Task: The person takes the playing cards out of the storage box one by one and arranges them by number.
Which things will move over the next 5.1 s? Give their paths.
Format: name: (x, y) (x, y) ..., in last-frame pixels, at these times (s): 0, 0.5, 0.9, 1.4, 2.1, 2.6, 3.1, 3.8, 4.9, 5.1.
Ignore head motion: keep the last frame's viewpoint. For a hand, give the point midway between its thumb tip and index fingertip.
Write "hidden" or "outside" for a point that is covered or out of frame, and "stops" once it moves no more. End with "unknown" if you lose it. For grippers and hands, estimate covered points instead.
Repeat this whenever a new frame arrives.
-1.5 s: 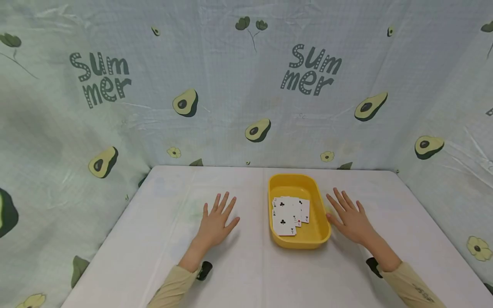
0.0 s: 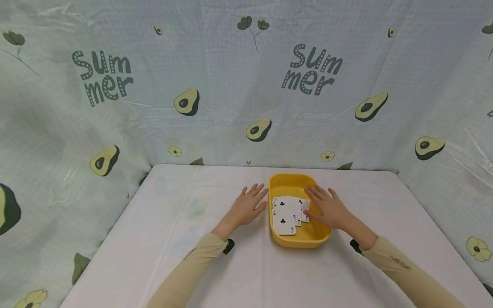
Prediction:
ace of clubs playing card: (283, 222) (283, 222) (283, 222) (283, 222) (283, 220) (288, 220) (291, 218) (297, 214) (313, 200) (318, 196)
left hand: (264, 195) (273, 195) (276, 198) (275, 199) unknown
right hand: (301, 200) (292, 208) (286, 216) (281, 221) (280, 221) (283, 221) (288, 219) (294, 215) (313, 201) (318, 198)

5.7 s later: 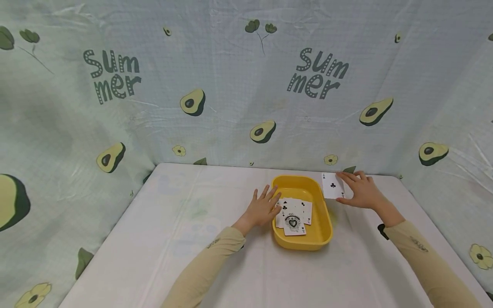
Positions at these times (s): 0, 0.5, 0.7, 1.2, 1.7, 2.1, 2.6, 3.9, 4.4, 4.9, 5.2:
right hand: (334, 187) (336, 184) (335, 185) (332, 186) (330, 190) (330, 190) (332, 190) (321, 189) (305, 201) (294, 209) (290, 214)

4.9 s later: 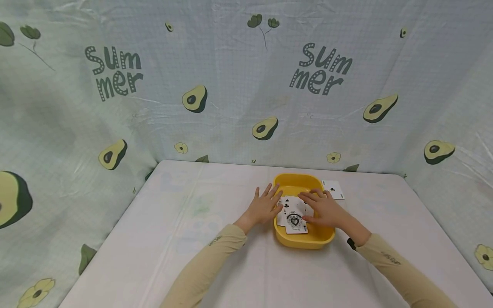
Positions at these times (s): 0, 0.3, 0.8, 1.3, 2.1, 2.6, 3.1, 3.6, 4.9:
ace of spades playing card: (295, 221) (295, 221) (295, 221) (294, 222) (295, 221) (297, 217) (299, 213) (307, 207) (341, 193)
right hand: (296, 207) (292, 212) (290, 220) (290, 223) (292, 221) (295, 217) (299, 214) (306, 208) (340, 194)

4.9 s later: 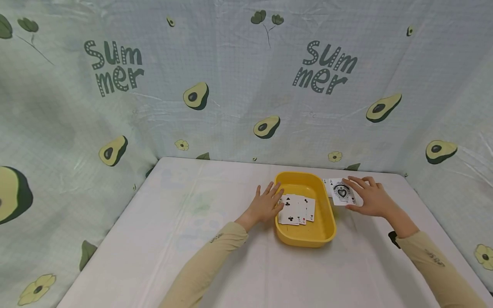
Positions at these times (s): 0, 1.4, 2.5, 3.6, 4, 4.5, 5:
ace of spades playing card: (343, 192) (363, 188) (358, 190) stops
right hand: (342, 194) (362, 189) (358, 191) (354, 190) (342, 187) (329, 193) (319, 199)

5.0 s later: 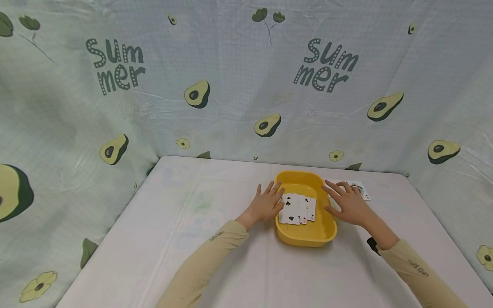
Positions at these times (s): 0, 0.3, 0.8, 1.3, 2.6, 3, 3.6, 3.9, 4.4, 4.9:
two of clubs playing card: (290, 211) (290, 211) (290, 211) (290, 211) (292, 213) (295, 213) (295, 214) (297, 213) (302, 212) (312, 208)
right hand: (320, 197) (313, 200) (300, 206) (293, 212) (292, 216) (295, 215) (296, 213) (299, 213) (305, 212) (315, 208)

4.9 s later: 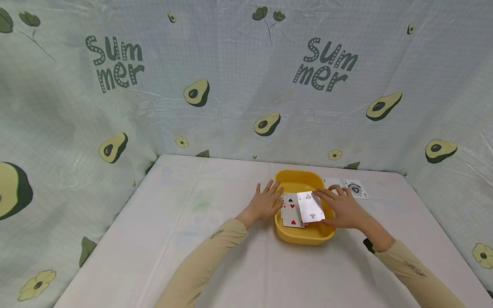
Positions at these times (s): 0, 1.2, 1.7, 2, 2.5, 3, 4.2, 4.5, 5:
two of clubs playing card: (310, 207) (335, 197) (348, 194) (353, 193) (355, 196) (350, 205) (342, 211) stops
right hand: (314, 207) (338, 200) (352, 197) (356, 196) (358, 199) (352, 207) (342, 213) (343, 213) (344, 205)

